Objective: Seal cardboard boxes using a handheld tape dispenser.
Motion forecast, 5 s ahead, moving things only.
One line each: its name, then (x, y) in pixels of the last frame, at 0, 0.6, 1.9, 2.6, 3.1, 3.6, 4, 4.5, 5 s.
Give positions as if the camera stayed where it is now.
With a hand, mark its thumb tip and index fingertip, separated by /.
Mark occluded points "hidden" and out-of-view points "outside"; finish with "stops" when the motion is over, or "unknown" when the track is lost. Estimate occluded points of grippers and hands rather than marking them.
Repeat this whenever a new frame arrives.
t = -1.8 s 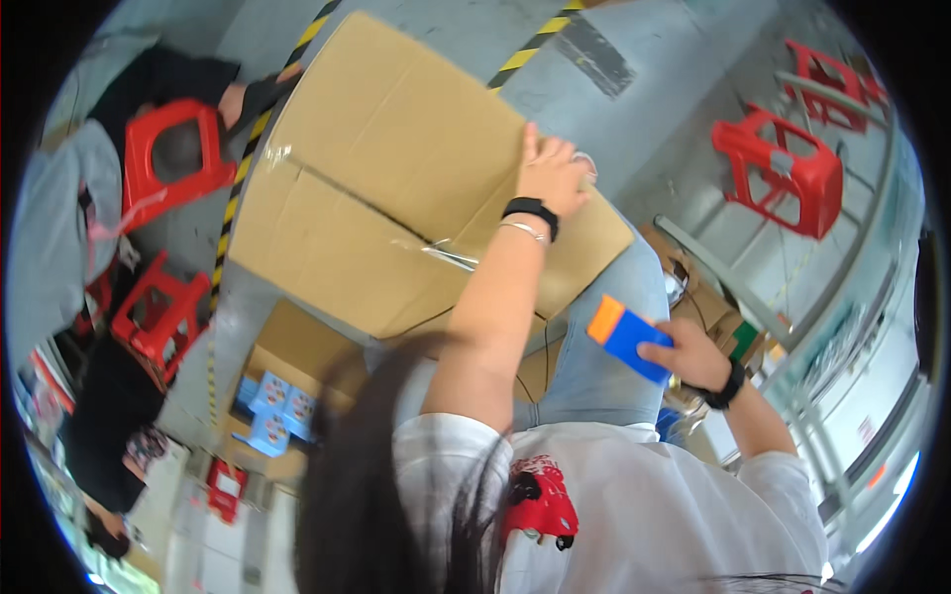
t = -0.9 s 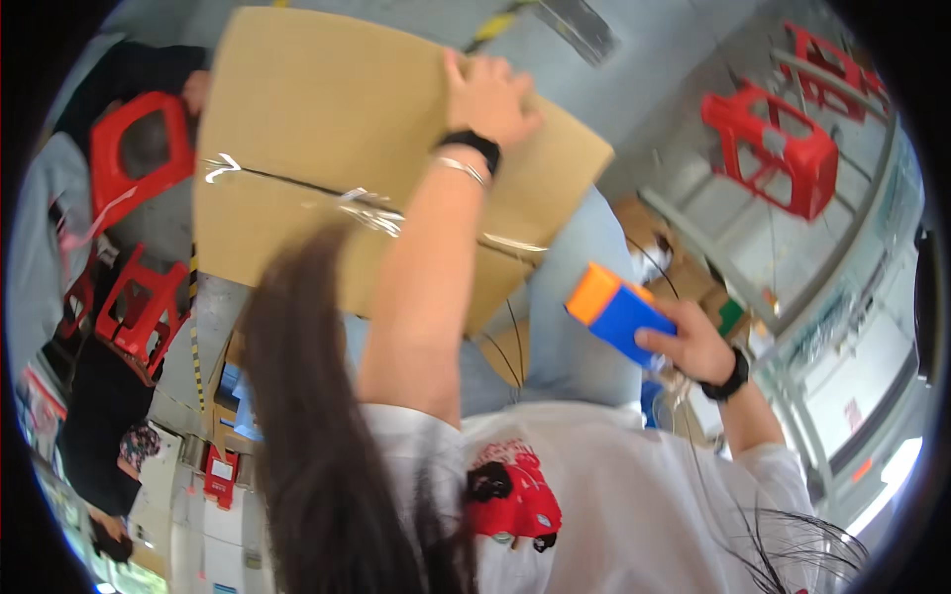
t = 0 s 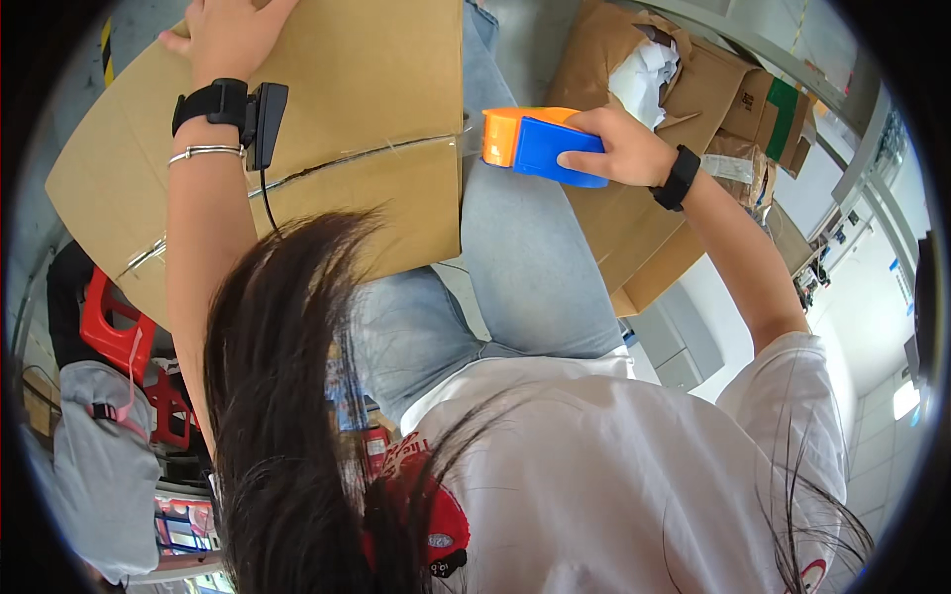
large taped cardboard box: (297, 148) (268, 151) (261, 141) (270, 112) (256, 147) stops
blue and orange tape dispenser: (544, 146) (535, 129) (554, 136) (486, 111) (520, 135) outside outside outside outside
left hand: outside (329, 37)/(250, 8) (395, 125)/(370, 71) (435, 106)/(359, 60) (447, 107)/(397, 61) (447, 140)/(398, 101) (217, 171)/(159, 171) (139, 221)/(134, 215) (184, 214)/(128, 216)
right hand: (567, 160)/(575, 147) (550, 142)/(565, 128) (568, 149)/(574, 131) (494, 122)/(505, 112) (499, 143)/(504, 143) (484, 24)/outside (402, 41)/(405, 4) (432, 32)/outside (420, 34)/outside

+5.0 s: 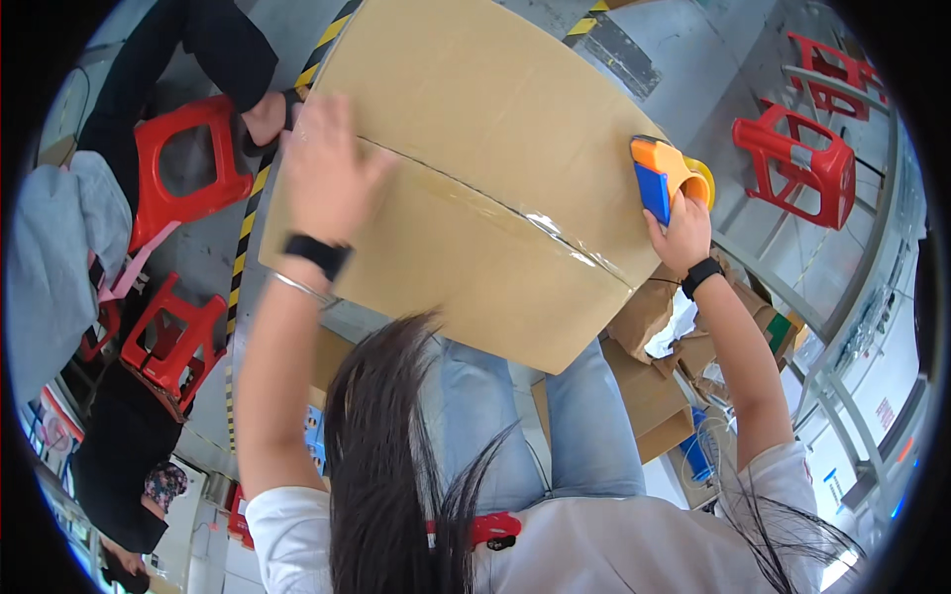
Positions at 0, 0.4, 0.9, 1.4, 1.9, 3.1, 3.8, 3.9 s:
blue and orange tape dispenser: (666, 178) (655, 169) (654, 163) (674, 220) (790, 478) (652, 318) (643, 291) (642, 291)
left hand: (392, 163)/(343, 101) (545, 227)/(487, 158) (491, 223)/(437, 201) (557, 360)/(536, 312) outside/(744, 581) (538, 390)/(538, 384) (524, 352)/(525, 350) (525, 348)/(525, 346)
right hand: (647, 210)/(666, 193) (636, 206)/(656, 189) (634, 201)/(652, 181) (679, 275)/(683, 221) (832, 459)/(810, 482) (688, 334)/(678, 308) (670, 314)/(654, 280) (668, 313)/(652, 279)

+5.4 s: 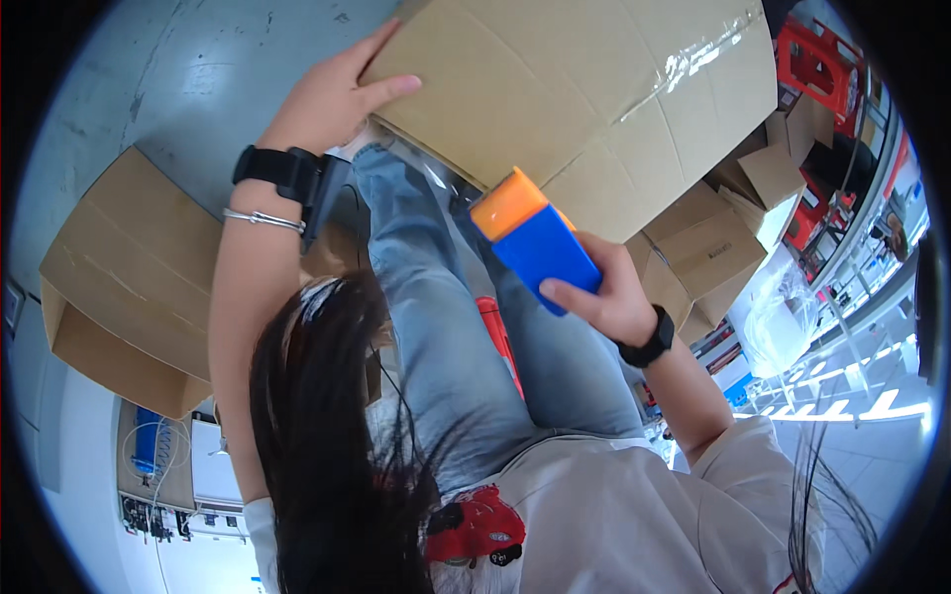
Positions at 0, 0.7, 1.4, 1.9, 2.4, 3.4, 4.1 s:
large taped cardboard box: (587, 104) (545, 171) (528, 84) (488, 54) (507, 52) (540, 50) (591, 48)
blue and orange tape dispenser: (535, 241) (608, 328) (583, 283) (589, 235) (585, 249) (565, 196) (586, 207)
left hand: (414, 77)/(396, 28) (359, 50)/(340, 4) (600, 208)/(641, 171) (629, 171)/(688, 88) unknown
right hand: (542, 287)/(546, 253) (612, 356)/(615, 333) (589, 323)/(594, 300) (600, 278)/(598, 243) (595, 282)/(594, 255) (570, 226)/(576, 207) (563, 200)/(570, 207)

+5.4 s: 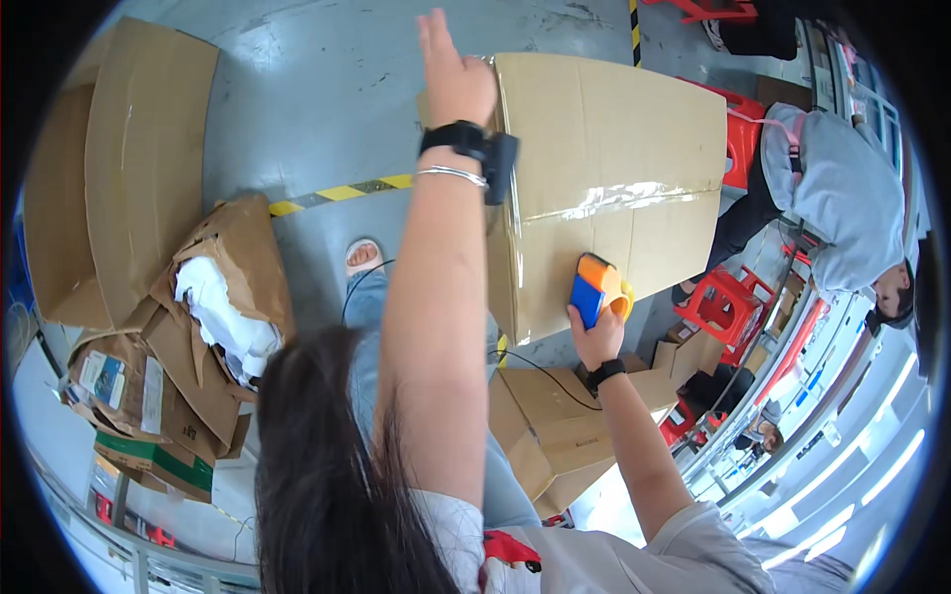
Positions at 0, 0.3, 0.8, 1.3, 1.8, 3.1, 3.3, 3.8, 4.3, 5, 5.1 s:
blue and orange tape dispenser: (599, 291) (600, 297) (603, 300) (598, 293) (600, 292) (606, 266) (593, 263) (663, 311) (696, 350) (697, 396) (687, 402)
left hand: (479, 40)/(430, 9) (514, 93)/(487, 58) (565, 126)/(502, 72) (504, 97)/(471, 73) (500, 103)/(481, 81) (511, 326)/(497, 310) (518, 306)/(484, 285) (601, 276)/(607, 239) (602, 290)/(598, 251) (812, 590)/(827, 580) (805, 590)/(817, 580)
right hand: (571, 307)/(593, 310) (570, 313)/(591, 322) (576, 317)/(593, 317) (570, 313)/(590, 319) (572, 312)/(592, 313) (578, 281)/(604, 281) (569, 280)/(592, 279) (656, 328)/(655, 323) (694, 366)/(685, 364) (686, 404)/(677, 392) (684, 409)/(673, 399)

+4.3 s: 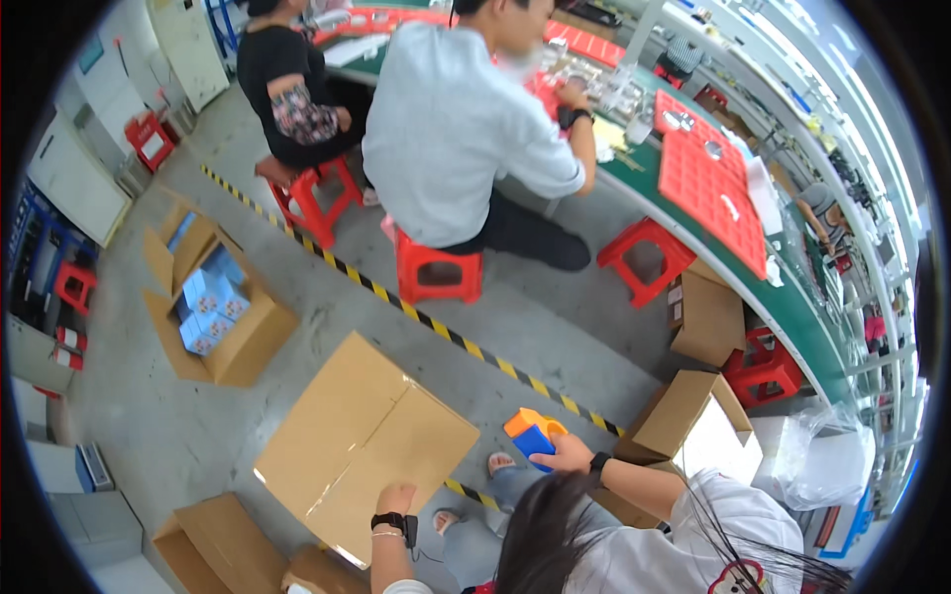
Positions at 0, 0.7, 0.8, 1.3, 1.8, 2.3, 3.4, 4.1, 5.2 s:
blue and orange tape dispenser: (535, 438) (576, 466) (577, 476) (616, 496) (616, 461) (549, 435) (506, 445) (430, 385) (409, 371)
right hand: (533, 457)/(549, 450) (554, 490)/(560, 479) (566, 490)/(570, 483) (604, 505)/(608, 505) (609, 465)/(607, 470) (539, 458)/(545, 451) (502, 471)/(505, 450) (431, 395)/(438, 396) (408, 376)/(416, 381)

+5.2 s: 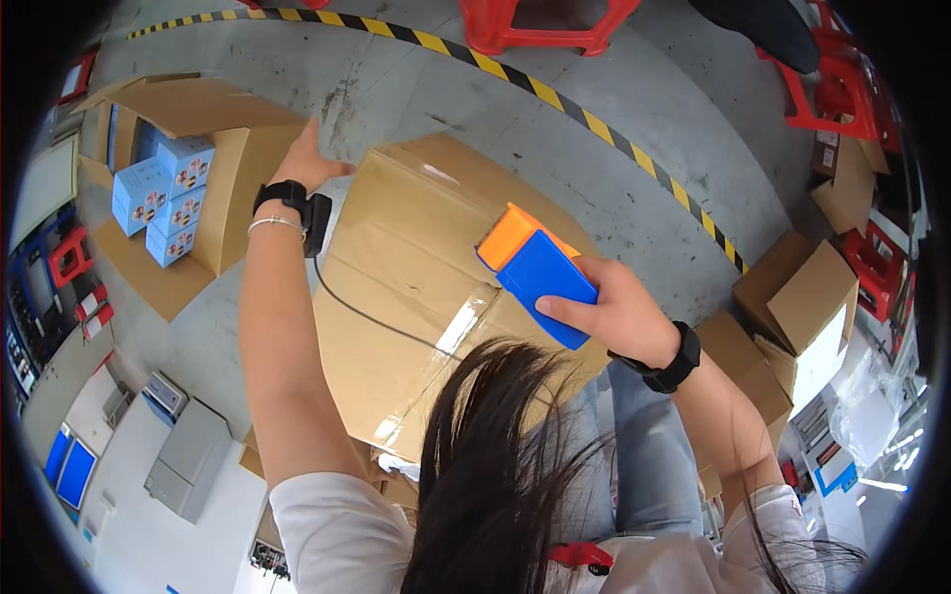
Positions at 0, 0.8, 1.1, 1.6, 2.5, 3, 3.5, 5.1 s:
large taped cardboard box: (438, 290) (438, 290) (440, 311) (457, 314) (485, 321) (494, 316) (505, 297) (505, 297)
blue and orange tape dispenser: (538, 276) (551, 265) (536, 262) (639, 332) (668, 357) (645, 332) (643, 331) (687, 368)
left hand: (345, 142)/(337, 131) (589, 340)/(513, 294) (610, 342)/(569, 306) (597, 329)/(561, 296) (591, 328)/(553, 298) (617, 325)/(552, 298) (604, 317)/(534, 300) (601, 287)/(558, 289)
right hand: (543, 307)/(551, 290) (551, 286)/(561, 274) (540, 294)/(550, 273) (645, 361)/(641, 339) (674, 380)/(674, 361) (650, 357)/(654, 342) (646, 356)/(652, 342) (686, 379)/(684, 378)

